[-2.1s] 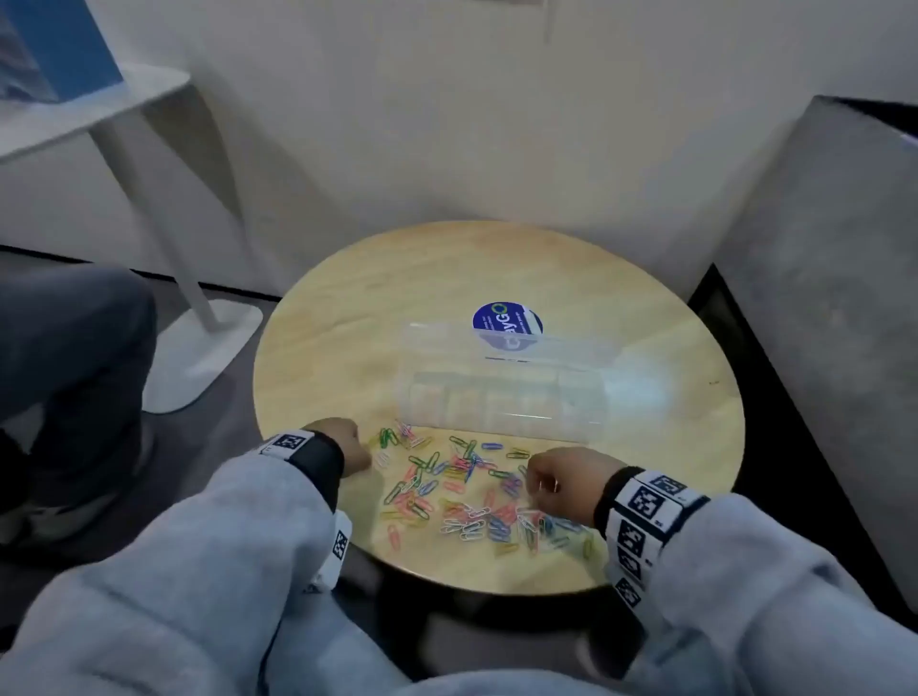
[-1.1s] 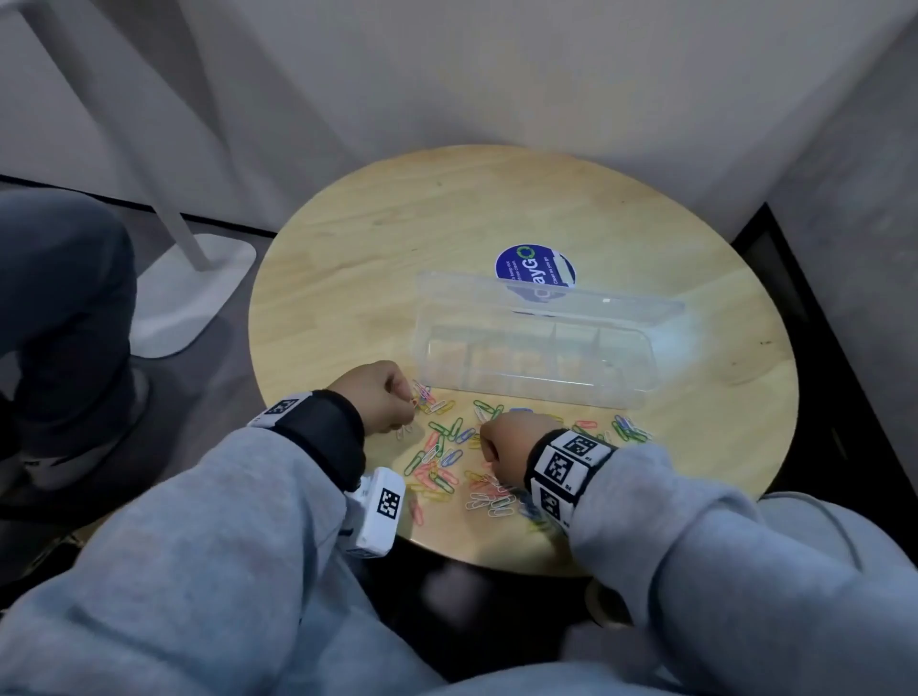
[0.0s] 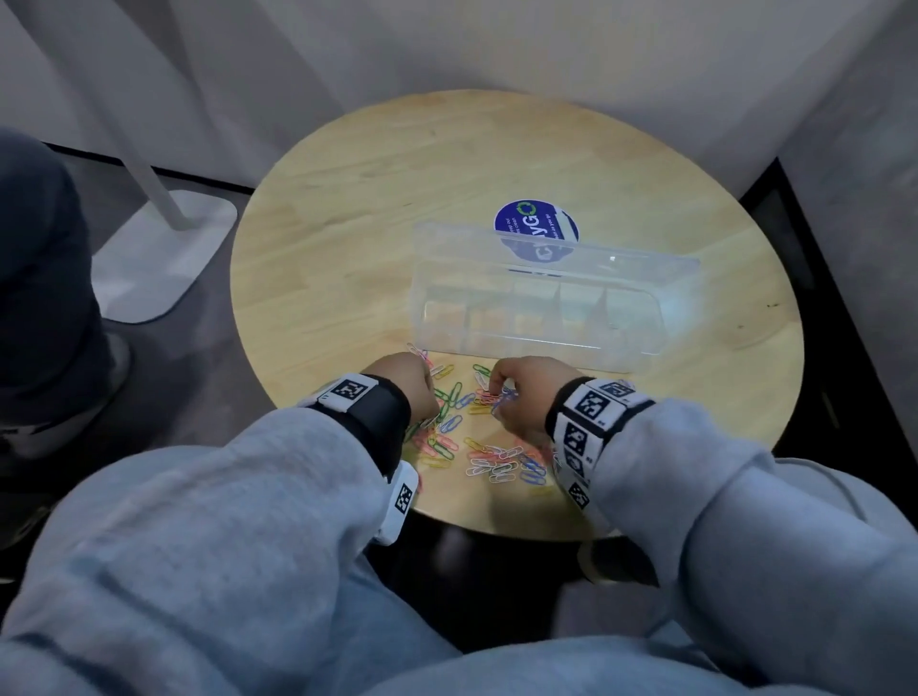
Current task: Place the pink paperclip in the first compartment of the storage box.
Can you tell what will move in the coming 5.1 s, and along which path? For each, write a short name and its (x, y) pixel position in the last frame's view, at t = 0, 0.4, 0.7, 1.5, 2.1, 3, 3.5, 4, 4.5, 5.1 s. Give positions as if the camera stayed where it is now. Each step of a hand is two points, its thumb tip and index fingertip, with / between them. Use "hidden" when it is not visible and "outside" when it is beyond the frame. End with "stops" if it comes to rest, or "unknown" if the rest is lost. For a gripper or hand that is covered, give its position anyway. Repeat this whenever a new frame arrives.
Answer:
bunch of pink paperclips: hidden hidden hidden hidden hidden (434, 357) (393, 305) (429, 312) stops
bunch of pink paperclips: hidden hidden hidden (526, 392) hidden hidden (505, 334) (449, 315) stops
left hand: (427, 402)/(428, 408) (431, 380)/(422, 382) (416, 368)/(418, 369) (415, 417)/(422, 417) (423, 422)/(434, 419) (427, 370)/(432, 357) (397, 258)/(428, 275) (401, 215)/(442, 248) (462, 368)/(458, 370) (451, 410)/(461, 410)
right hand: (499, 402)/(495, 395) (495, 397)/(499, 388) (488, 389)/(492, 389) (524, 397)/(512, 387) (461, 429)/(457, 427) (507, 413)/(510, 406) (495, 325)/(482, 317) (480, 295)/(456, 277) (511, 398)/(503, 402) (517, 406)/(510, 414)

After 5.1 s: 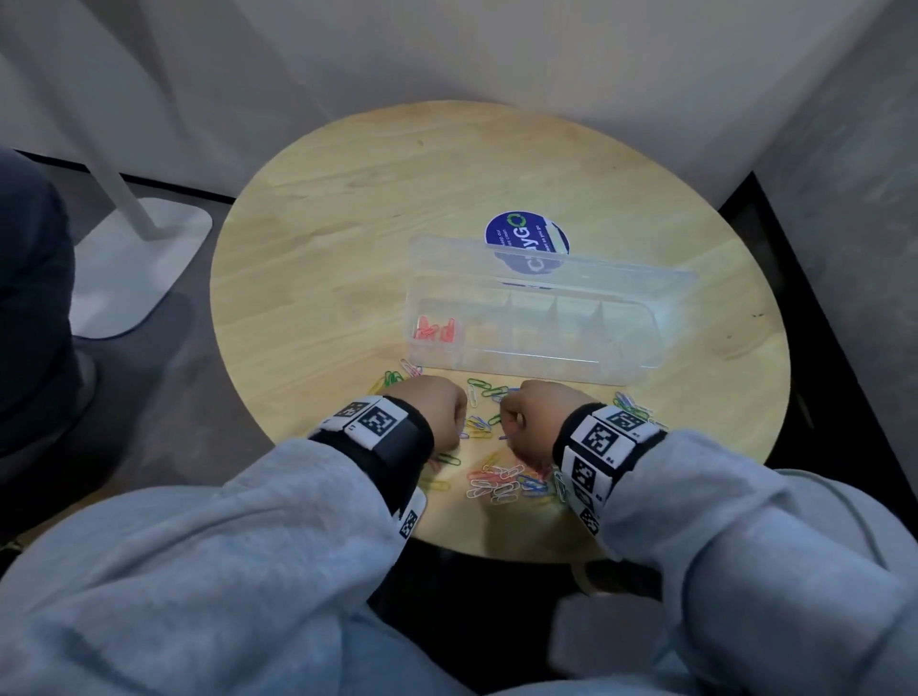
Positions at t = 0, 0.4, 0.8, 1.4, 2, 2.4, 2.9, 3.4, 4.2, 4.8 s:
bunch of blue paperclips: hidden hidden hidden hidden hidden hidden (415, 367) (387, 365) hidden hidden
left hand: (450, 430)/(460, 429) (437, 382)/(438, 372) (430, 361)/(438, 358) (451, 419)/(465, 412) (461, 419)/(455, 411) (456, 423)/(450, 424) (429, 360)/(418, 345) (400, 351)/(423, 350) (412, 393)/(412, 390) (411, 401)/(409, 396)
right hand: (516, 424)/(510, 432) (527, 416)/(524, 410) (512, 404)/(511, 408) (493, 427)/(483, 425) (527, 440)/(527, 431) (555, 421)/(544, 418) (532, 396)/(530, 395) (503, 397)/(514, 396) (538, 424)/(545, 420) (560, 416)/(539, 415)

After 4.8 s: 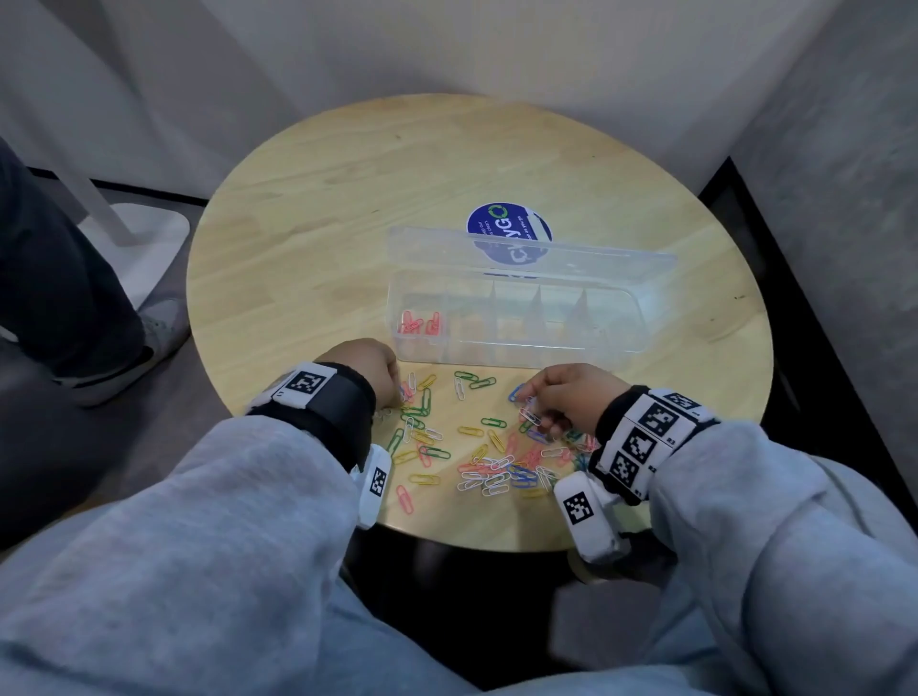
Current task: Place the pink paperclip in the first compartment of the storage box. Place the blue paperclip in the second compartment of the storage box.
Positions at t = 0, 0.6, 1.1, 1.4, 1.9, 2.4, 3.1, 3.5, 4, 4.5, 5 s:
bunch of blue paperclips: hidden hidden hidden hidden (403, 368) hidden hidden hidden (510, 419) (494, 411) (484, 370)
bunch of blue paperclips: (528, 403) hidden hidden hidden (541, 396) (575, 406) hidden hidden hidden (607, 413) (589, 402)
left hand: (398, 396)/(395, 391) (396, 391)/(400, 388) (401, 398)/(405, 394) (401, 399)/(398, 395) (415, 360)/(432, 361) (468, 359)/(463, 363) (526, 474)/(543, 471) (528, 470)/(529, 466) (520, 435)/(515, 440) (540, 404)/(544, 416) (514, 460)/(526, 454)
right hand: (548, 404)/(527, 405) (543, 391)/(518, 387) (531, 407)/(533, 408) (530, 413)/(533, 406) (530, 390)/(520, 384) (549, 395)/(550, 391) (599, 404)/(614, 402) (590, 406)/(593, 403) (571, 401)/(588, 410) (586, 388)/(593, 398) (597, 405)/(575, 396)

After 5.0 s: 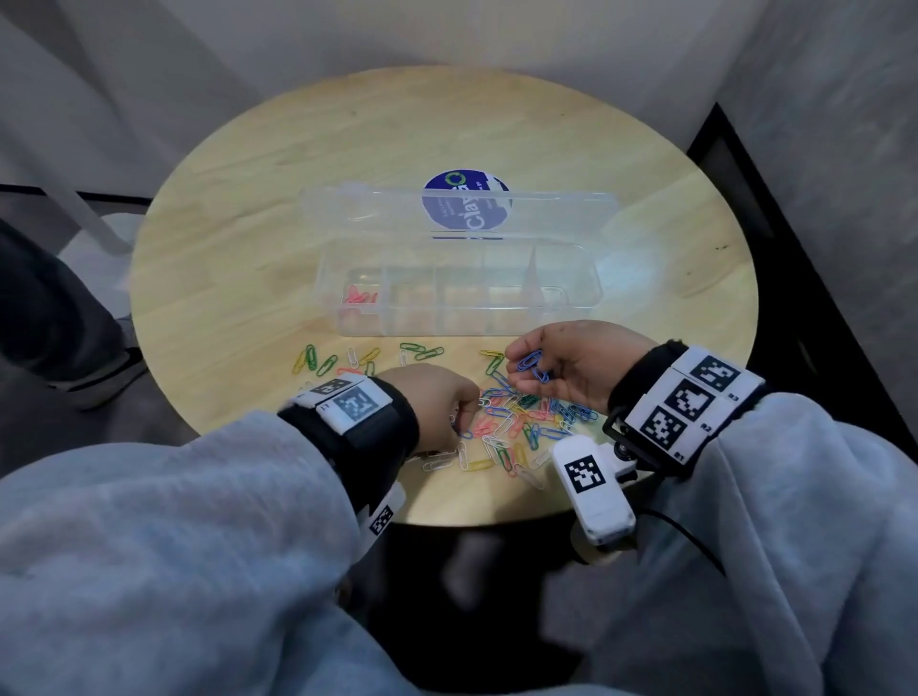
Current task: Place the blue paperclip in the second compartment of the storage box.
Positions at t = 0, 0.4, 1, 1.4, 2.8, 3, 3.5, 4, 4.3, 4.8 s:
bunch of blue paperclips: (420, 337) (412, 305) (401, 260) hidden (394, 297) stops
bunch of blue paperclips: (534, 364) (532, 366) (447, 262) hidden (415, 298) stops
left hand: (454, 431)/(466, 423) (463, 419)/(461, 416) (398, 263)/(386, 269) (405, 260)/(400, 218) (324, 371)/(310, 350) (327, 372)/(308, 345) (332, 368)/(328, 360) (335, 366)/(329, 364) (329, 343)/(317, 350) (262, 291)/(271, 291)
right hand: (541, 366)/(512, 356) (541, 367)/(509, 357) (457, 271)/(434, 244) (439, 268)/(417, 243) (444, 367)/(438, 372) (450, 378)/(442, 375) (448, 394)/(441, 387) (448, 388)/(439, 380) (440, 362)/(422, 363) (355, 377)/(375, 366)

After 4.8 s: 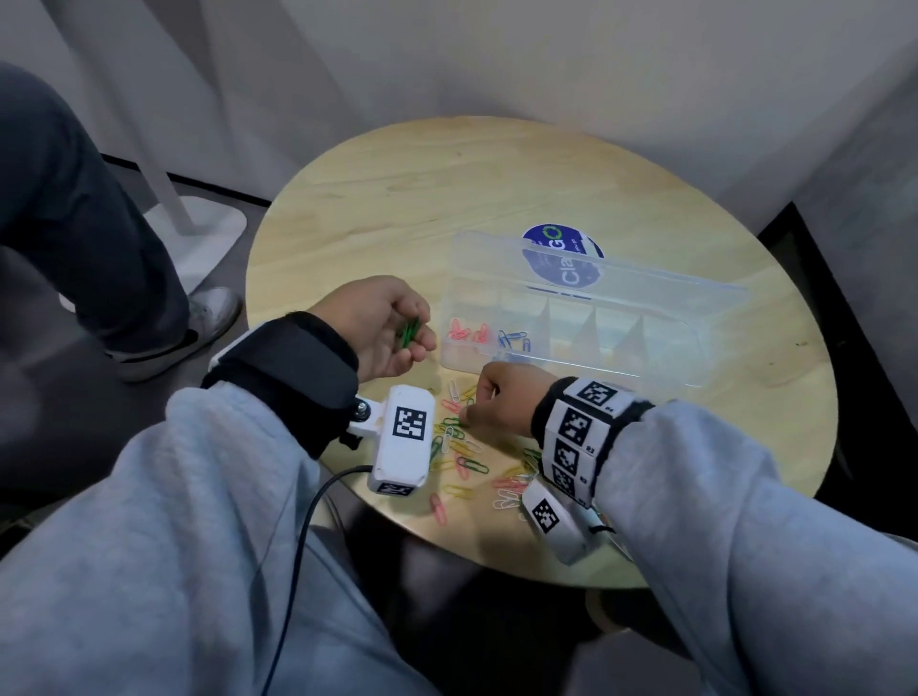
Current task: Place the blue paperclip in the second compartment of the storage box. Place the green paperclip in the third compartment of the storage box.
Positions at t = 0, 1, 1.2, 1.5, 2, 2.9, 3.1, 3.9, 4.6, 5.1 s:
bunch of green paperclips: (407, 333) (422, 350) (425, 354) (430, 359) (436, 367) (468, 405) (475, 414) (515, 392) (552, 372) (579, 336)
bunch of green paperclips: hidden hidden hidden (553, 412) (555, 416) hidden hidden (577, 430) (618, 373) (592, 360)
left hand: (407, 319)/(423, 322) (437, 454)/(434, 447) (449, 426)/(445, 421) (454, 368)/(446, 342) (466, 358)/(477, 363) (464, 425)/(463, 427) (486, 413)/(477, 409) (494, 471)/(497, 457) (554, 375)/(547, 368) (585, 311)/(589, 302)
right hand: (461, 412)/(485, 406) (491, 433)/(494, 432) (501, 437)/(507, 437) (524, 407)/(534, 395) (530, 384)/(545, 400) (545, 454)/(548, 452) (542, 464)/(553, 453) (555, 424)/(544, 408) (607, 358)/(589, 346) (615, 337)/(591, 317)

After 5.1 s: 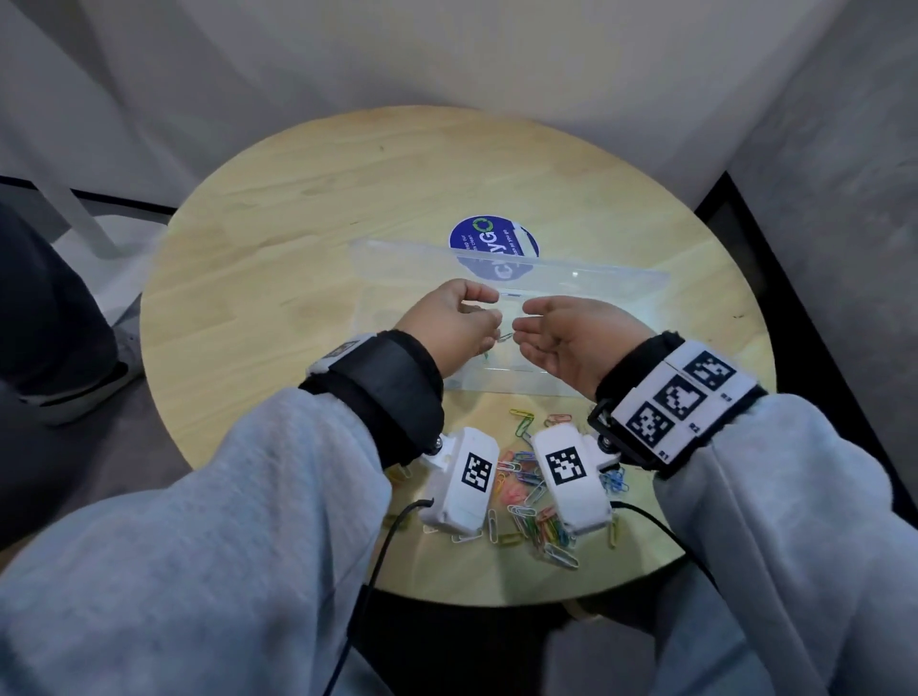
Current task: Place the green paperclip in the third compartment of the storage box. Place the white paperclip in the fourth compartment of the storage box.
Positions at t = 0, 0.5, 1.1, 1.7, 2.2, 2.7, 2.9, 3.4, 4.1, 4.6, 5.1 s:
bunch of green paperclips: (502, 339) (482, 350) stops
bunch of green paperclips: (517, 362) (496, 351) stops
bunch of white paperclips: hidden hidden hidden hidden hidden hidden hidden (335, 460) (355, 441) (299, 394) (375, 417)
bunch of white paperclips: hidden hidden hidden (499, 453) (476, 495) (478, 458) (478, 444) hidden hidden (420, 460) hidden
left hand: (503, 312)/(504, 302) (460, 317)/(484, 308) (424, 419)/(442, 417) (431, 430)/(429, 424) (391, 406)/(385, 404) (321, 419)/(337, 413) (318, 449)/(346, 431) (329, 462)/(330, 450) (346, 451)/(338, 448) (321, 386)/(351, 392) (368, 421)/(384, 409)
right hand: (537, 336)/(515, 315) (537, 378)/(527, 373) (513, 473)/(502, 462) (512, 461)/(497, 451) (485, 495)/(468, 488) (485, 464)/(477, 468) (477, 437)/(452, 445) (423, 449)/(419, 454) (423, 456)/(427, 456) (413, 447)/(398, 461) (376, 492)/(375, 480)

